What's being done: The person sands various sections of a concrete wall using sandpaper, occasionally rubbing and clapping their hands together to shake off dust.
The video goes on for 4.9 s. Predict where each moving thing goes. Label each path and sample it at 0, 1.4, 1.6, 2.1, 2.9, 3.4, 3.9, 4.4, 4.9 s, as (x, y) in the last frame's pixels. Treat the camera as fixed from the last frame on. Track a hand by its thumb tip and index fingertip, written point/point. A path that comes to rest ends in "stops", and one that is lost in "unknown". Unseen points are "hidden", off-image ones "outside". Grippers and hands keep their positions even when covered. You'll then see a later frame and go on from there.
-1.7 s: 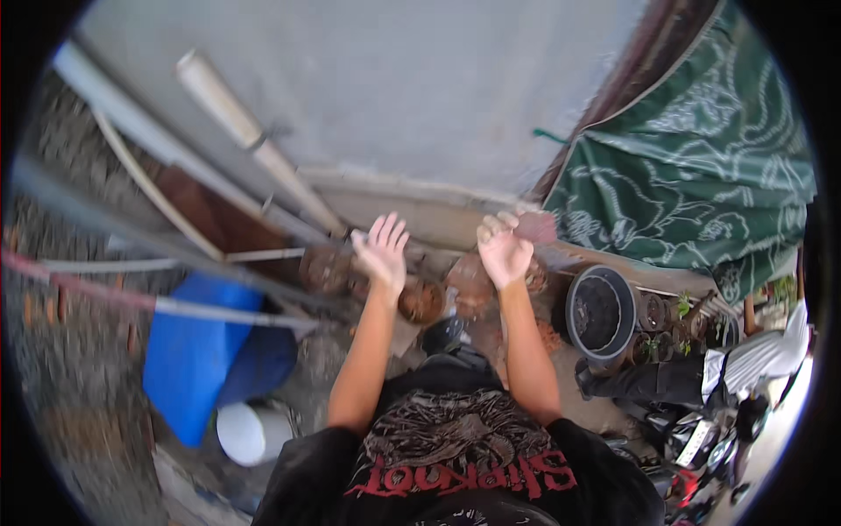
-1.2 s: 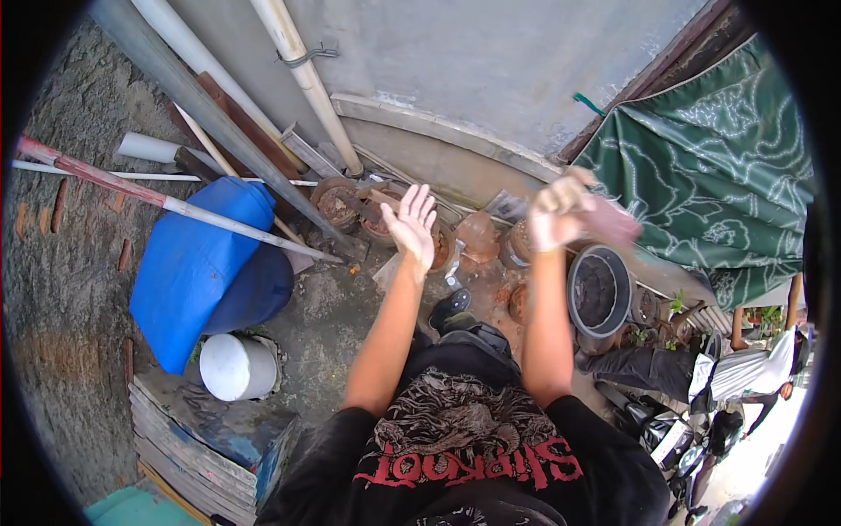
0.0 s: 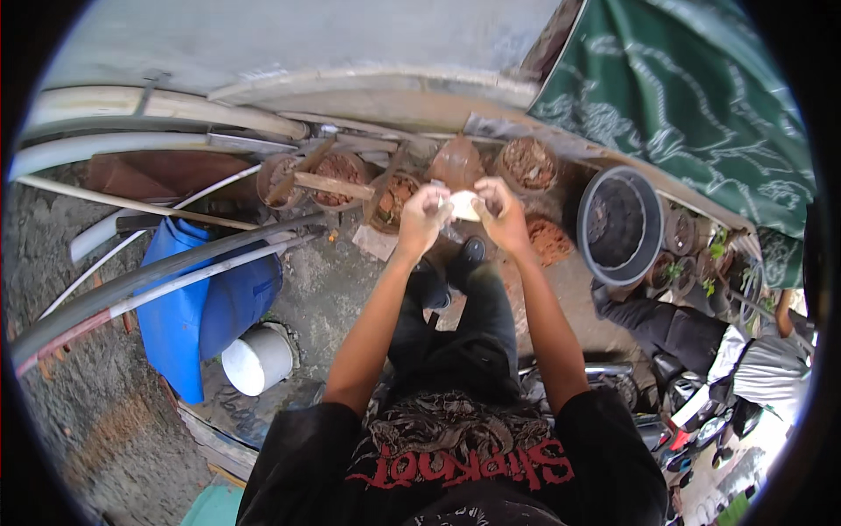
folded piece of sandpaper: (463, 205) (445, 68) (480, 85) (480, 83) (476, 83) (440, 73) (391, 63) (405, 70) (408, 77)
left hand: (452, 208)/(447, 193) (430, 88)/(415, 66) (428, 88)/(415, 67) (433, 88)/(427, 65) (435, 89)/(419, 74) (436, 88)/(421, 76) (442, 85)/(421, 80) (441, 84)/(414, 83) (443, 87)/(415, 86)
right hand: (474, 201)/(479, 188) (467, 67)/(441, 65) (489, 80)/(468, 77) (493, 80)/(470, 75) (487, 82)/(467, 77) (458, 73)/(434, 69) (412, 65)/(386, 63) (424, 70)/(397, 69) (422, 74)/(394, 75)

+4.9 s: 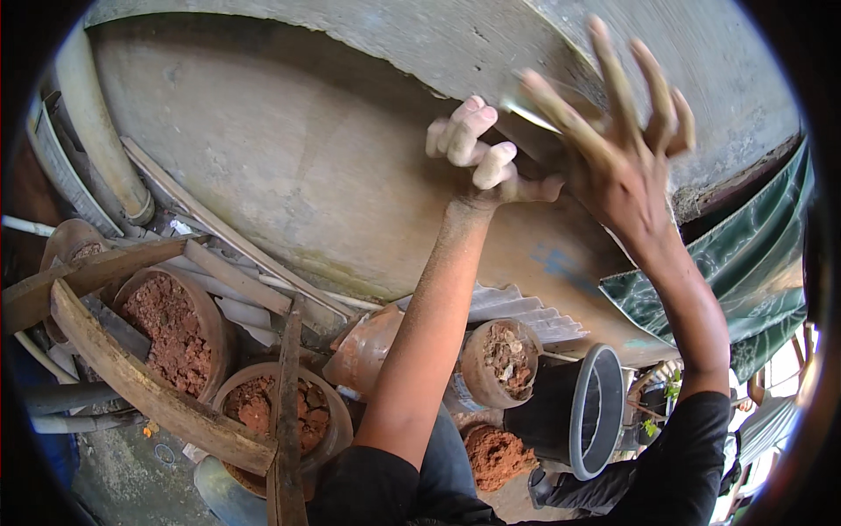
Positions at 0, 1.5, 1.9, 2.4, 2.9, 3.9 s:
folded piece of sandpaper: (539, 105) (500, 47) (618, 340) (584, 335) (613, 251) (630, 241)
left hand: (563, 180)/(506, 147) (566, 177)/(507, 143) (531, 169)/(479, 94) (513, 112)/(468, 41) (606, 104)/(656, 69) (619, 102)/(669, 71)
right hand: (564, 121)/(528, 72) (554, 100)/(510, 48) (619, 366)/(623, 342) (599, 354)/(584, 328) (612, 250)/(623, 259) (628, 233)/(631, 255)

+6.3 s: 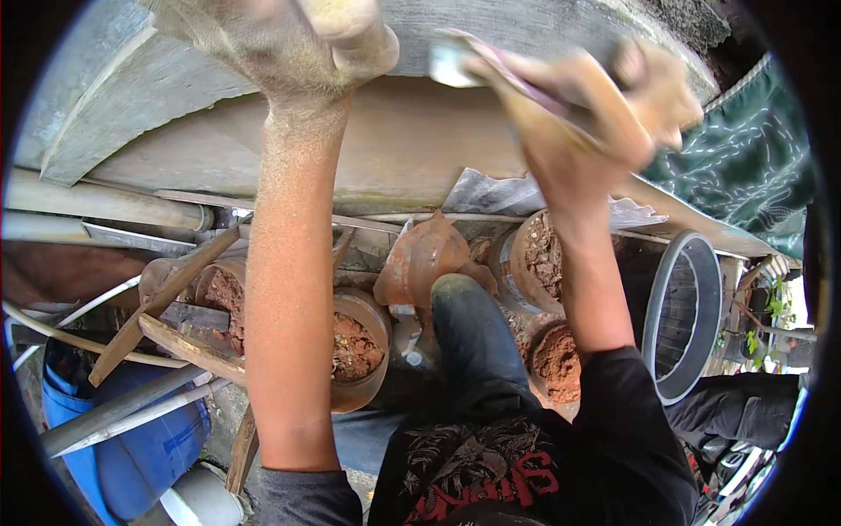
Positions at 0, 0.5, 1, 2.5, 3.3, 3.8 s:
folded piece of sandpaper: (470, 60) (428, 50) (570, 76) (597, 57) (268, 60) (212, 55)
right hand: (490, 70)/(519, 62) (443, 71)/(475, 51) (569, 83)/(615, 89) (591, 68)/(640, 89) unknown

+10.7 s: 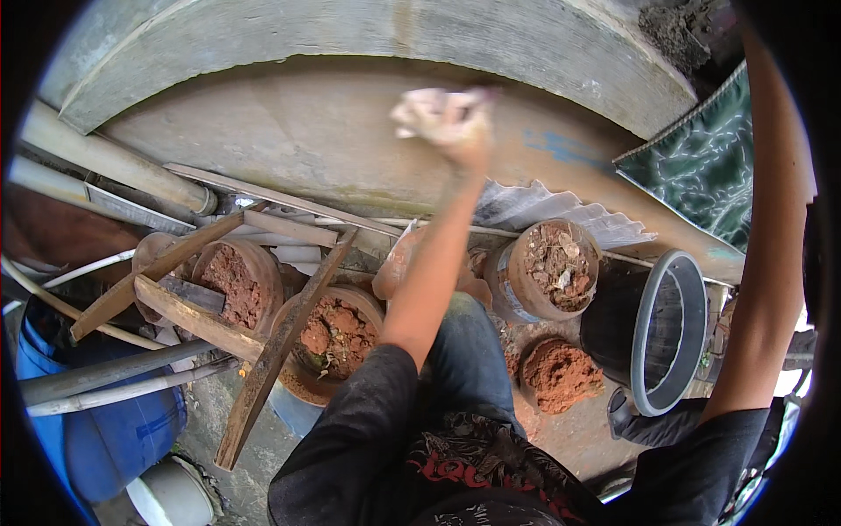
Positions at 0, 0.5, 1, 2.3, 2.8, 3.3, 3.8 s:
folded piece of sandpaper: (470, 100) (513, 99) (385, 151) hidden hidden hidden hidden
left hand: (474, 88)/(464, 99) (498, 94)/(499, 102) (373, 130)/(370, 136) unknown

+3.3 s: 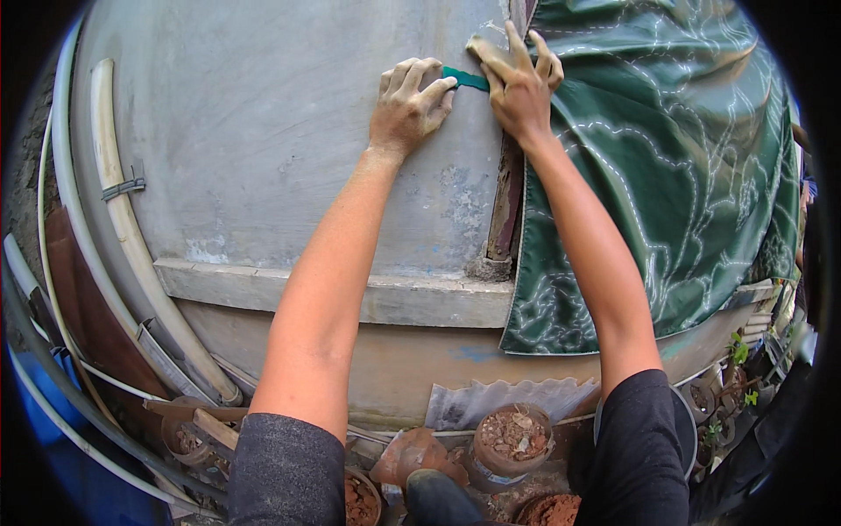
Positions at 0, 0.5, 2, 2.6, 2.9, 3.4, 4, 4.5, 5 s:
folded piece of sandpaper: (484, 50) (481, 47) (476, 67) (398, 127) (388, 159) (408, 68) (402, 55) (390, 171) (427, 121)
left hand: (448, 94)/(454, 82) (444, 92)/(446, 77) (421, 117)/(419, 73) (352, 198)/(364, 148) (345, 196)/(358, 151) stops
right hand: (489, 63)/(480, 47) (489, 53)/(475, 41) (483, 77)/(468, 62) (431, 108)/(391, 111) (421, 140)/(382, 147) (434, 80)/(398, 74) (434, 80)/(394, 77) (424, 134)/(386, 154) (464, 133)/(423, 132)

